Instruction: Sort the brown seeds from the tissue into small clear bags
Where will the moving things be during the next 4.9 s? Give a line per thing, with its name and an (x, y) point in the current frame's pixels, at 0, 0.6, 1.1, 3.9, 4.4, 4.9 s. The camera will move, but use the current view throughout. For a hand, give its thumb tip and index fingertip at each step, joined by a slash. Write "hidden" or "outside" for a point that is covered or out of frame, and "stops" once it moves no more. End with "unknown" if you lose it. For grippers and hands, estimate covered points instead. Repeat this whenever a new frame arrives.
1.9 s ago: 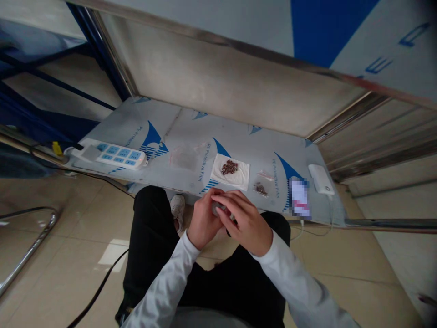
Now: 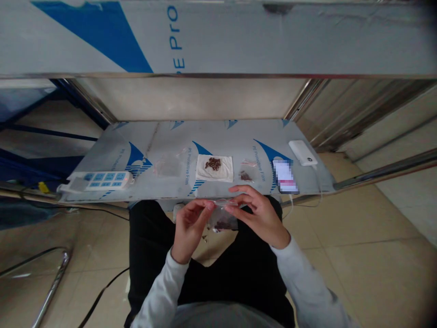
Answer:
small clear zip bag: (221, 217) (222, 218) (222, 221) (246, 171) stops
left hand: (213, 207)/(213, 207) (219, 211)/(217, 212) (224, 218)/(224, 220) (162, 173)/(160, 174) (164, 177)/(160, 177) (164, 174)/(163, 174)
right hand: (228, 208)/(226, 195) (229, 209)/(229, 214) (227, 217)/(227, 219) unknown

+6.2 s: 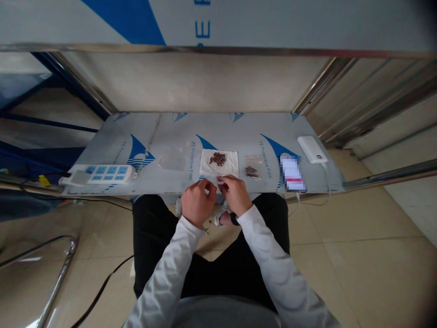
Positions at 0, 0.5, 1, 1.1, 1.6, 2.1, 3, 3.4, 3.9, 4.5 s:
small clear zip bag: (214, 187) (222, 187) (206, 187) (204, 188) (208, 179) (214, 180) (199, 183) (197, 182) (208, 181) (202, 181)
left hand: (211, 186)/(210, 188) (226, 193)/(226, 178) (214, 186)/(209, 182) (212, 186)/(207, 182) (213, 179)/(210, 172) (219, 182)/(219, 175) (207, 180)/(202, 176) (204, 179)/(199, 175) (214, 180)/(212, 175) (208, 179)/(203, 175)
right hand: (221, 185)/(213, 180) (225, 189)/(221, 188) (223, 166)/(221, 163) (220, 166)/(218, 162) (219, 164)/(218, 162) (214, 178)/(210, 176) (223, 169)/(221, 165) (220, 164)/(218, 162) (207, 183)/(205, 178) (217, 166)/(216, 166)

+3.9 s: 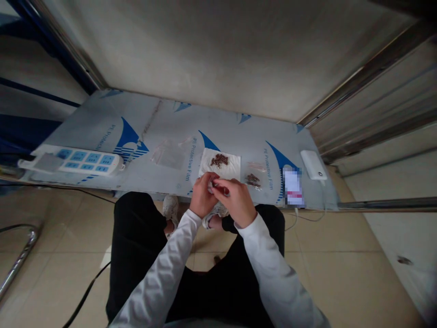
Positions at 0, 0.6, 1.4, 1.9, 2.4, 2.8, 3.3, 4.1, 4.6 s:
small clear zip bag: (212, 187) (203, 186) (223, 203) (225, 207) (230, 204) (229, 205) (229, 206) (236, 210) (259, 178)
left hand: (219, 187)/(218, 181) (212, 185)/(207, 179) (214, 194)/(212, 189) (219, 195)/(218, 191) (224, 192)/(222, 189) (219, 191)/(216, 191) (218, 189)/(217, 194) (227, 196)/(227, 202) (187, 169)/(186, 168)
right hand: (213, 191)/(210, 184) (220, 169)/(219, 169) (224, 195)/(224, 190) (223, 194)/(222, 192) (230, 194)/(228, 191) (233, 195)/(231, 192) (236, 195)/(231, 195) (237, 201)/(235, 199) (266, 169)/(263, 167)

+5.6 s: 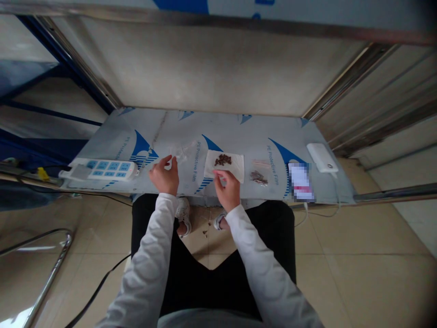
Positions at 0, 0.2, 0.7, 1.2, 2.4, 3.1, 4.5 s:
small clear zip bag: (177, 157) (191, 159) (208, 181) (205, 198) (206, 198) (215, 192) (198, 190)
left hand: (175, 158)/(172, 157) (190, 168)/(190, 163) (210, 195)/(203, 178) (216, 197)/(211, 191) (215, 197)/(211, 193) (224, 192)/(223, 185) (206, 185)/(203, 182)
right hand: (216, 174)/(212, 172) (197, 163)/(196, 163) (210, 175)/(212, 171) (226, 174)/(225, 170) (229, 157)/(227, 156) (218, 190)/(217, 186) (230, 152)/(228, 152)

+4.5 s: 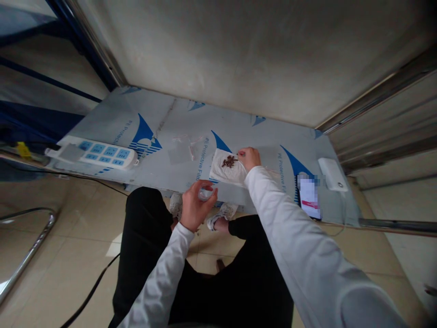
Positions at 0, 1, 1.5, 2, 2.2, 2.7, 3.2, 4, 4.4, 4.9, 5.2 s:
small clear zip bag: (206, 194) (227, 203) (239, 214) (238, 220) (241, 221) (241, 223) (245, 226) (244, 222) (271, 181) stops
small clear zip bag: hidden hidden hidden hidden hidden hidden hidden hidden hidden (184, 157) (204, 181)
left hand: (215, 190)/(212, 186) (239, 211)/(231, 199) (236, 209)/(233, 206) (241, 214)/(239, 211) (241, 213)/(237, 211) (243, 219)/(241, 214) (249, 222)/(245, 218) (250, 211)/(245, 212) (189, 163)/(186, 159) (187, 168)/(186, 169) (201, 194)/(202, 189)
right hand: (240, 155)/(238, 154) (233, 213)/(231, 211) (254, 218)/(254, 204) (249, 221)/(245, 214) (256, 217)/(252, 214) (254, 221)/(253, 220) (257, 223)/(254, 221) (256, 219)/(247, 215) (283, 174)/(287, 169) (271, 194)/(271, 185) (226, 185)/(217, 187)

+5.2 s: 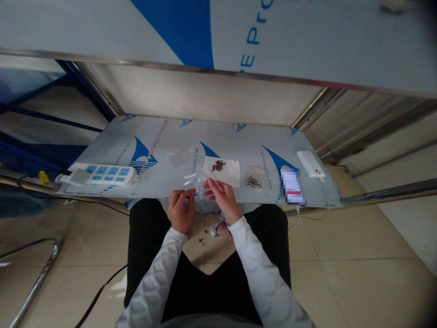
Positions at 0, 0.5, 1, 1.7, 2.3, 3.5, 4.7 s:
small clear zip bag: (194, 183) (211, 200) (213, 201) (202, 204) (200, 200) (207, 182) (208, 194)
left hand: (193, 193)/(193, 190) (208, 202)/(208, 203) (218, 210)/(217, 187) (211, 206)/(205, 194) (208, 200)/(204, 190) (218, 183)/(211, 172) (214, 192)/(210, 184)
right hand: (210, 182)/(205, 186) (216, 198)/(211, 196) (215, 199)/(212, 202) (219, 168)/(215, 166) (219, 165)/(217, 165) (210, 177)/(209, 175) (210, 188)/(208, 186)

